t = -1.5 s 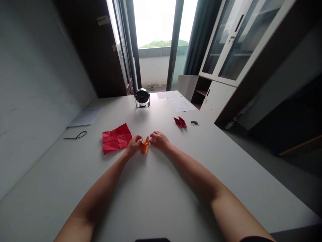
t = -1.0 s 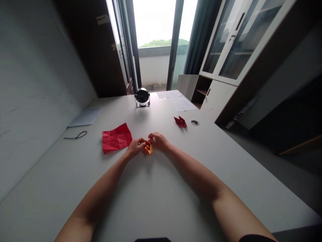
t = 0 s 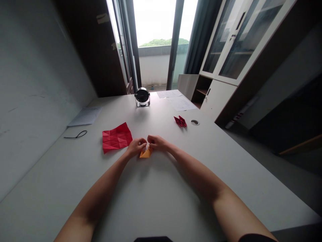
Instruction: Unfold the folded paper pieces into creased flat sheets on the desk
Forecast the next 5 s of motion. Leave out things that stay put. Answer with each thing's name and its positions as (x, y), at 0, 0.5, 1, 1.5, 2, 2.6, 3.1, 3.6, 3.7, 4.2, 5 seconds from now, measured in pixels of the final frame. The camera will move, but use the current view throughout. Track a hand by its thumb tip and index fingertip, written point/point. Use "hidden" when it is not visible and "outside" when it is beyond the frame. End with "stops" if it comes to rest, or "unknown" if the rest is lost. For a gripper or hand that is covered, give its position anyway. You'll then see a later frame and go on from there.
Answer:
orange origami paper: (146, 153) (148, 154) (147, 157) (153, 158) (158, 158) (160, 157) (149, 141) (150, 135) stops
left hand: (146, 144)/(147, 144) (146, 146)/(148, 146) (145, 144)/(145, 147) (151, 149)/(144, 153) (156, 151)/(148, 155) (151, 153)/(153, 154) (142, 142)/(143, 142) (140, 140)/(141, 141) (140, 140)/(141, 141) (140, 136)/(140, 137) (142, 136)/(144, 136)
right hand: (151, 145)/(150, 144) (152, 146)/(148, 145) (153, 146)/(151, 146) (154, 143)/(152, 143) (154, 141)/(152, 142) (157, 137)/(154, 136) (152, 138)/(151, 138) (158, 129)/(158, 130) (158, 129)/(158, 130) (158, 127)/(157, 127) (153, 133)/(153, 130)

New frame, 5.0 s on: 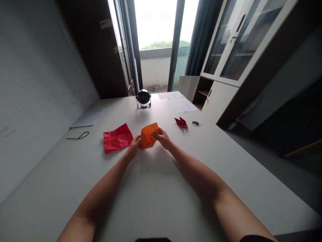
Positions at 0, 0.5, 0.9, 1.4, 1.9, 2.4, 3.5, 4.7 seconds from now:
orange origami paper: (149, 135) (150, 133) (150, 133) (150, 130) (150, 130) (147, 129) (149, 132) (149, 128)
left hand: (143, 137)/(145, 137) (140, 137)/(140, 139) (136, 134)/(138, 135) (141, 136)/(141, 137) (138, 135)/(139, 137) (137, 135)/(136, 138) (135, 134)/(136, 137) (142, 138)/(141, 137)
right hand: (154, 134)/(154, 132) (157, 131)/(158, 129) (158, 130)/(160, 130) (159, 129)/(161, 129) (158, 129)/(161, 129) (156, 131)/(155, 128) (154, 132)/(156, 135) (151, 136)/(149, 136)

